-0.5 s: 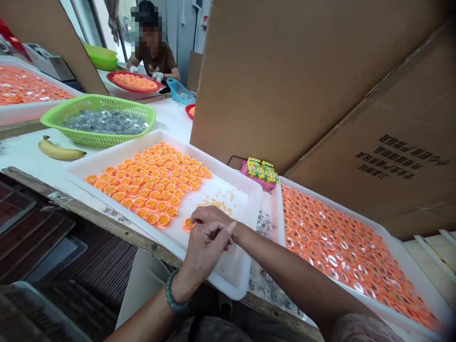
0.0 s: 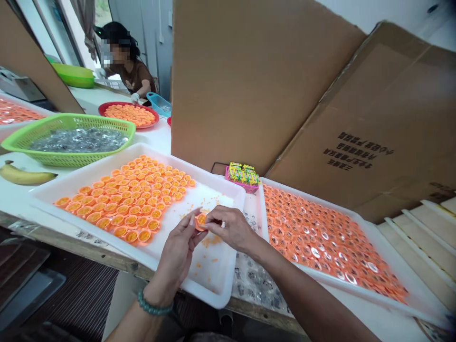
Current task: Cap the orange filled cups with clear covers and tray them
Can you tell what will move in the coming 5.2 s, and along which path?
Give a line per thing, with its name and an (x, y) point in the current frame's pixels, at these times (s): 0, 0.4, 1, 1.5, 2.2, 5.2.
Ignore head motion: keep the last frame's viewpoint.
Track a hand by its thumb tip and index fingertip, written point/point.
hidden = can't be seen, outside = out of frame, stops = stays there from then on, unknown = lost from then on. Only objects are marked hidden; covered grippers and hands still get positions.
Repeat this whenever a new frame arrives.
orange filled cup: (201, 221) (212, 230) (213, 234) (212, 233) (218, 240) hidden
left hand: (196, 220)/(197, 210) (210, 225)/(213, 220) (216, 230)/(214, 225) (215, 230)/(212, 223) (223, 234)/(220, 230) unknown
right hand: (205, 224)/(205, 227) (218, 237)/(212, 223) (246, 264)/(241, 262) (243, 264)/(237, 261) (241, 253)/(236, 250) (331, 234)/(326, 229)

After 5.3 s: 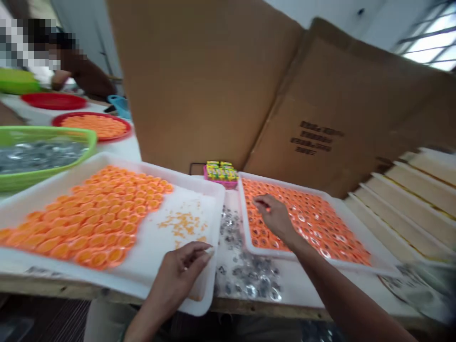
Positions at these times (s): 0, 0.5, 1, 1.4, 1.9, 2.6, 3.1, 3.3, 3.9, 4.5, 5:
orange filled cup: hidden (152, 206) (161, 208) (165, 208) (183, 238) (183, 237) (186, 238) (185, 237) (196, 250) (191, 244) (188, 241)
left hand: (210, 255)/(211, 250) (202, 254)/(206, 265) (194, 246)/(201, 254) (175, 236)/(179, 230) (182, 235)/(187, 229) (182, 233)/(186, 227) (187, 235)/(186, 234) (185, 235)/(183, 232) (200, 251)/(201, 234) (197, 242)/(191, 237) (195, 239)/(189, 231)
right hand: (256, 204)/(253, 202) (152, 212)/(149, 208) (159, 212)/(159, 204) (167, 214)/(163, 207) (189, 239)/(181, 234) (192, 246)/(187, 241) (195, 242)/(189, 243) (196, 249)/(194, 245) (212, 246)/(203, 233) (224, 268)/(222, 271) (221, 264)/(223, 260)

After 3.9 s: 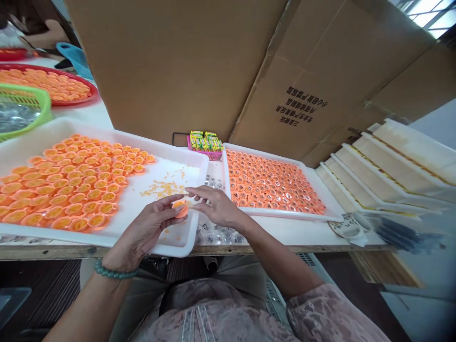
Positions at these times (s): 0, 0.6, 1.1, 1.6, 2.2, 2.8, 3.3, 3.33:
orange filled cup: (180, 208) (175, 203) (172, 200) stops
clear plastic cover: hidden hidden hidden hidden (217, 208) (189, 192) (188, 195) (188, 196)
left hand: (184, 207)/(185, 196) (181, 200)/(176, 197) (179, 198)/(173, 193) (179, 198)/(174, 193) (177, 197)/(175, 193) (172, 194)/(176, 190) (171, 195)/(172, 193) (171, 194)/(172, 193)
right hand: (196, 204)/(187, 194) (208, 224)/(207, 227) (207, 222)/(208, 219) (208, 224)/(208, 221) (214, 212)/(213, 205) (183, 194)/(181, 184) (184, 198)/(183, 192) (185, 199)/(182, 193)

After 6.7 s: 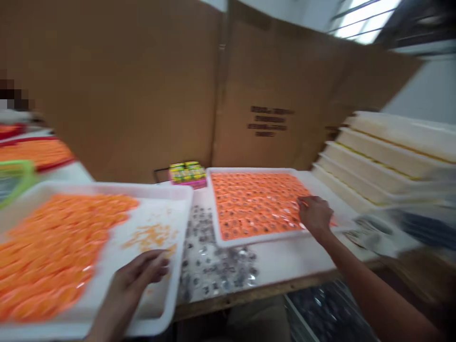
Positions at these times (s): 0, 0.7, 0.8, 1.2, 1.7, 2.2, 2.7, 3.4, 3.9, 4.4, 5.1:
orange filled cup: hidden (112, 219) (117, 220) (118, 237) (138, 258) (140, 263) (144, 263) (137, 264) (138, 262) (129, 267) (133, 268)
clear plastic cover: hidden hidden hidden hidden hidden hidden hidden hidden (194, 257) (145, 255) (151, 250)
right hand: (297, 204)/(295, 203) (111, 226)/(112, 219) (115, 227)/(114, 221) (116, 240)/(114, 234) (135, 264)/(130, 256) (193, 266)/(189, 267) (152, 257)/(143, 257) (201, 267)/(199, 270) (193, 257)/(194, 261) (147, 256)/(146, 264) (156, 249)/(148, 249)

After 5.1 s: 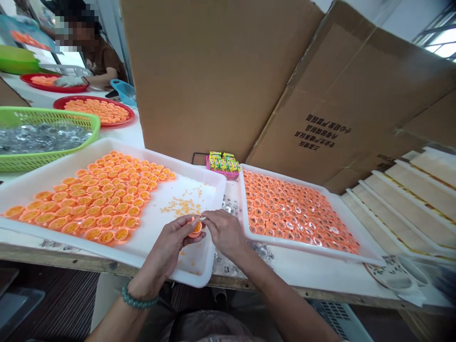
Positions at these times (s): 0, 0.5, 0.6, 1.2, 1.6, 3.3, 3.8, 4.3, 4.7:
orange filled cup: (195, 228) (192, 220) (195, 221) (195, 225) (196, 229) hidden (358, 246) hidden hidden
left hand: (201, 221)/(202, 219) (201, 222)/(197, 211) (203, 227)/(199, 212) (203, 230)/(202, 215) (205, 232)/(204, 215) unknown
right hand: (206, 220)/(198, 217) (210, 213)/(210, 208) (210, 214)/(209, 206) (202, 220)/(201, 219) (199, 221)/(200, 222) (328, 224)/(326, 224) (359, 246)/(363, 249) (327, 217)/(320, 214) (195, 184)/(192, 183)

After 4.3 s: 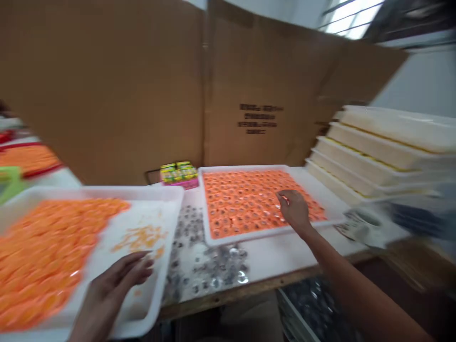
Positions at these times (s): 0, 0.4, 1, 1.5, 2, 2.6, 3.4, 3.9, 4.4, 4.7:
orange filled cup: hidden hidden (126, 215) (114, 258) (116, 262) (118, 261) (116, 261) (117, 262) (112, 264) (118, 264)
clear plastic cover: hidden hidden hidden hidden hidden hidden hidden (178, 242) (148, 259) (141, 252)
left hand: (141, 264)/(146, 260) (137, 269)/(144, 279) (115, 259)/(125, 258) (109, 257)/(116, 245) (112, 256)/(115, 251) (119, 256)/(122, 250) (117, 256)/(119, 251) (119, 255)/(121, 249) (114, 257)/(122, 249) (114, 257)/(129, 248)
right hand: (278, 196)/(274, 195) (133, 211)/(132, 210) (126, 220)/(125, 214) (114, 265)/(109, 248) (190, 268)/(186, 272) (197, 256)/(189, 256) (184, 254)/(180, 253) (177, 247)/(174, 240) (146, 258)/(153, 248) (141, 254)/(136, 248)

